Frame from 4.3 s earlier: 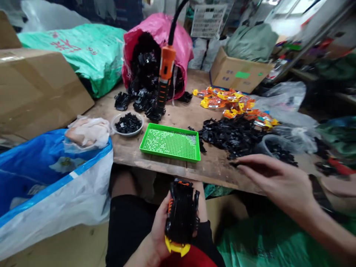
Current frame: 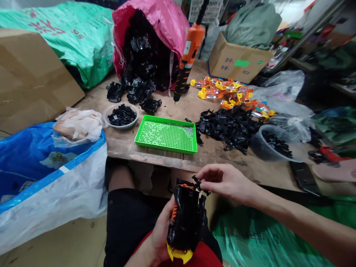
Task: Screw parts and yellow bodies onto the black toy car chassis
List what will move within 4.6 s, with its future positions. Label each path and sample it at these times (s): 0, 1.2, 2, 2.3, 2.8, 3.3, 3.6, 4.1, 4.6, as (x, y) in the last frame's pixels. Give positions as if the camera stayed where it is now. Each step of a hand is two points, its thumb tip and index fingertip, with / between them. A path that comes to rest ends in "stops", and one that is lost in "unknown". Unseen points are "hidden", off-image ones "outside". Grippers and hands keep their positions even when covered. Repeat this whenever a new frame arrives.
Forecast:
black and yellow toy car chassis: (186, 221) (186, 224) (169, 194) (168, 188) (168, 180) (169, 177) stops
orange electric screwdriver: (188, 61) (188, 61) (188, 61) (135, 41) (164, 60) (154, 83) (156, 86) stops
small black plastic part: (197, 183) (187, 187) hidden hidden hidden hidden hidden hidden hidden
left hand: (178, 192)/(204, 203) (177, 194)/(201, 213) (162, 174)/(175, 172) (161, 173)/(173, 170) (163, 171)/(174, 168) (163, 169)/(173, 166) (164, 169)/(174, 167) (160, 166)/(177, 165) (159, 166)/(177, 164)
right hand: (198, 186)/(196, 181) (192, 190)/(185, 187) (176, 112)/(178, 102) (142, 81)/(152, 60) (162, 76)/(165, 73) (153, 95)/(156, 94) (156, 94)/(160, 99) (155, 98)/(158, 102) (154, 98)/(158, 102)

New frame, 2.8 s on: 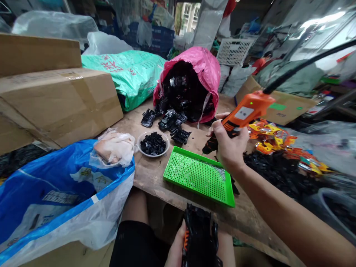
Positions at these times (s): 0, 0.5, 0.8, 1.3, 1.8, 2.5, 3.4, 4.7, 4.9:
black and yellow toy car chassis: (200, 240) (201, 235) (201, 234) (201, 233) (201, 233) (200, 241) (202, 244) stops
orange electric screwdriver: (238, 121) (216, 135) (215, 136) (211, 137) (211, 136) (231, 140) (261, 199) (251, 204) (248, 198)
left hand: (194, 223)/(206, 221) (193, 220)/(205, 218) (194, 220)/(206, 219) (188, 213)/(209, 216) (187, 212)/(207, 214) (189, 210)/(217, 220) (189, 213)/(216, 226) (190, 212)/(217, 223) (190, 213)/(216, 223)
right hand: (214, 122)/(215, 118) (198, 135)/(199, 133) (200, 134)/(201, 138) (197, 136)/(199, 140) (196, 136)/(198, 140) (210, 137)/(214, 139) (224, 189)/(230, 192) (217, 194)/(221, 205) (215, 191)/(219, 198)

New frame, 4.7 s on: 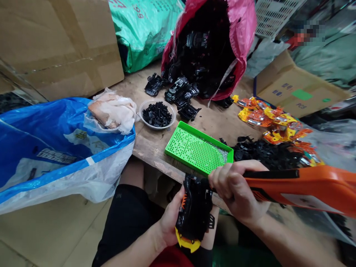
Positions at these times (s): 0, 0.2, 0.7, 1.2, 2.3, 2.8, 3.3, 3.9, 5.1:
orange electric screwdriver: (281, 187) (279, 180) (275, 166) (261, 116) (235, 112) (240, 111) (313, 141) (293, 194) (255, 186)
right hand: (232, 172)/(233, 183) (228, 168)/(232, 176) (225, 160)/(230, 166) (232, 108)/(237, 115) (217, 108)/(217, 112) (220, 108)/(220, 112) (252, 126)/(255, 137) (231, 177)/(234, 181) (205, 176)/(210, 179)

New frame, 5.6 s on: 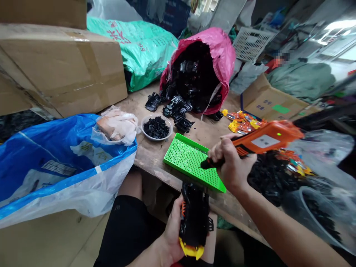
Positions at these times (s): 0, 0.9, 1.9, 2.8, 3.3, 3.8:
black and yellow toy car chassis: (195, 220) (195, 208) (195, 209) (198, 220) stops
orange electric screwdriver: (253, 143) (225, 125) (238, 128) (274, 201) (268, 199) (264, 204)
left hand: (183, 192)/(204, 208) (184, 193)/(195, 195) (177, 195)/(189, 194) (186, 194)/(206, 203) stops
right hand: (221, 138)/(227, 142) (210, 121)/(212, 125) (218, 122)/(220, 127) (234, 185)/(237, 188) (229, 186)/(230, 189) (225, 190)/(227, 197)

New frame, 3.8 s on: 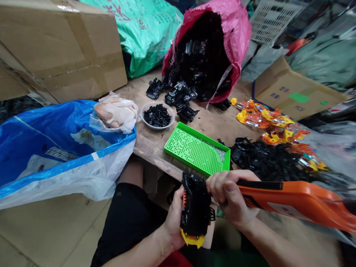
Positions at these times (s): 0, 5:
black and yellow toy car chassis: (196, 210) (196, 245)
orange electric screwdriver: (273, 197) (241, 74)
left hand: (186, 183)/(204, 194) (194, 230)/(201, 230)
right hand: (227, 180)/(228, 187) (243, 181)/(243, 178)

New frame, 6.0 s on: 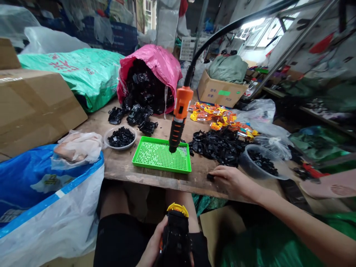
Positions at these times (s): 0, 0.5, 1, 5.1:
black and yellow toy car chassis: (176, 239) (175, 251) (178, 257) (175, 251)
small black plastic part: (211, 177) (211, 180) (180, 211) (169, 220)
left hand: (165, 212)/(185, 221) (167, 212)/(188, 224) (169, 216)/(189, 226) (160, 227)/(170, 218)
right hand: (215, 177)/(208, 177) (212, 183)/(205, 179) (183, 211)/(178, 211) (160, 220)/(161, 218)

